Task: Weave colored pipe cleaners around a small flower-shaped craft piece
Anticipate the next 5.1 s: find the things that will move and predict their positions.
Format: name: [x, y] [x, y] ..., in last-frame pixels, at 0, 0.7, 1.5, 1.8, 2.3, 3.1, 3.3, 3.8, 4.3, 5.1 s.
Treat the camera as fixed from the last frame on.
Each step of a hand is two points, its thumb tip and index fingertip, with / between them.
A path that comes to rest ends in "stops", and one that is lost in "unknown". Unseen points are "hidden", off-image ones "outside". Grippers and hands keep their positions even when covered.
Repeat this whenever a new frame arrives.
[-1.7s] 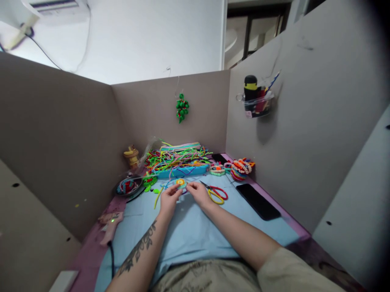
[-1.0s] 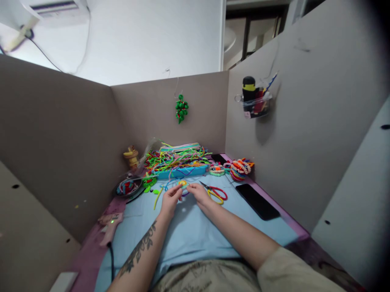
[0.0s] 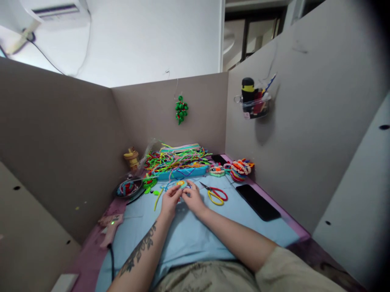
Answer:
right hand: [183, 193]/[181, 195] [189, 187]/[188, 189] [191, 185]/[192, 190] [192, 182]/[191, 186] [188, 186]/[187, 189] [187, 188]/[186, 190] stops

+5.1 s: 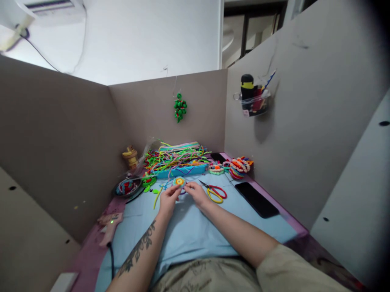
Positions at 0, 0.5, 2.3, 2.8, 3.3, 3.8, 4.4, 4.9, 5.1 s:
left hand: [182, 189]/[181, 185] [181, 189]/[180, 184] [182, 190]/[180, 183] [180, 188]/[175, 180] [182, 189]/[177, 180] [180, 188]/[169, 176] [181, 188]/[171, 176] [184, 194]/[176, 179] [183, 195]/[178, 179]

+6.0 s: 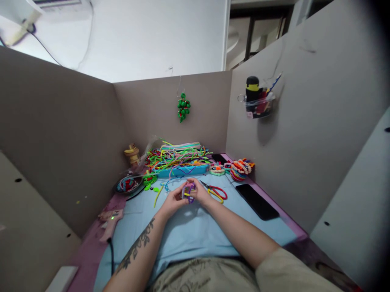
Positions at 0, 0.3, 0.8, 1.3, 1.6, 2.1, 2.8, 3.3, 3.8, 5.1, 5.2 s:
flower-shaped pipe cleaner craft piece: [188, 192] [189, 193] [186, 197] [185, 199] [184, 198] [185, 192] [184, 198] stops
left hand: [189, 201]/[188, 182] [187, 198]/[187, 182] [181, 201]/[182, 183] [184, 201]/[180, 182] [182, 199]/[180, 181] [183, 194]/[186, 189] [175, 188]/[178, 184] [178, 190]/[176, 188] [176, 189]/[176, 189] [175, 187]/[175, 182] [177, 188]/[174, 179]
right hand: [186, 193]/[188, 181] [185, 193]/[186, 183] [192, 191]/[188, 187] [187, 192]/[189, 188] [184, 194]/[186, 188] [189, 188]/[190, 184] [192, 187]/[189, 184] [185, 173]/[181, 171] [181, 159]/[181, 161] [188, 171]/[183, 168] [186, 180]/[183, 177]

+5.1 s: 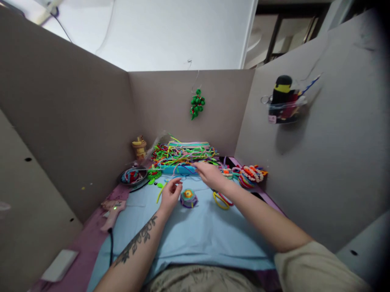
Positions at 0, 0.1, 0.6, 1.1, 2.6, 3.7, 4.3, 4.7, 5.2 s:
left hand: [181, 186]/[181, 180] [183, 187]/[180, 177] [187, 190]/[188, 190] [190, 194]/[189, 197] [194, 203]/[195, 192] [193, 194]/[193, 189] [191, 191]/[193, 189] [194, 195]/[193, 195] [194, 196]/[193, 192]
right hand: [197, 170]/[192, 167] [193, 180]/[190, 176] [203, 194]/[198, 192] [206, 193]/[201, 190] [203, 193]/[201, 195] [198, 191]/[196, 194] stops

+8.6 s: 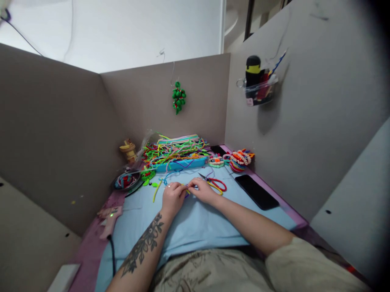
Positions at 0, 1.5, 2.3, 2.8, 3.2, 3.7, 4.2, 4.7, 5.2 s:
flower-shaped pipe cleaner craft piece: [187, 191] [185, 183] [184, 177] [185, 176] [185, 178] [183, 180] [185, 181] [184, 180] [181, 178]
left hand: [185, 190]/[187, 187] [187, 187]/[180, 183] [183, 184]/[175, 174] [184, 184]/[175, 174] [183, 186]/[179, 181] [182, 185]/[182, 181] [183, 184]/[184, 181] [185, 186]/[184, 183] [183, 184]/[181, 180]
right hand: [190, 188]/[189, 190] [192, 181]/[189, 181] [189, 182]/[190, 180] [189, 182]/[192, 185] [189, 184]/[193, 187] [188, 187]/[189, 186] [190, 186]/[187, 188] [190, 185]/[188, 186] [191, 182]/[190, 175]

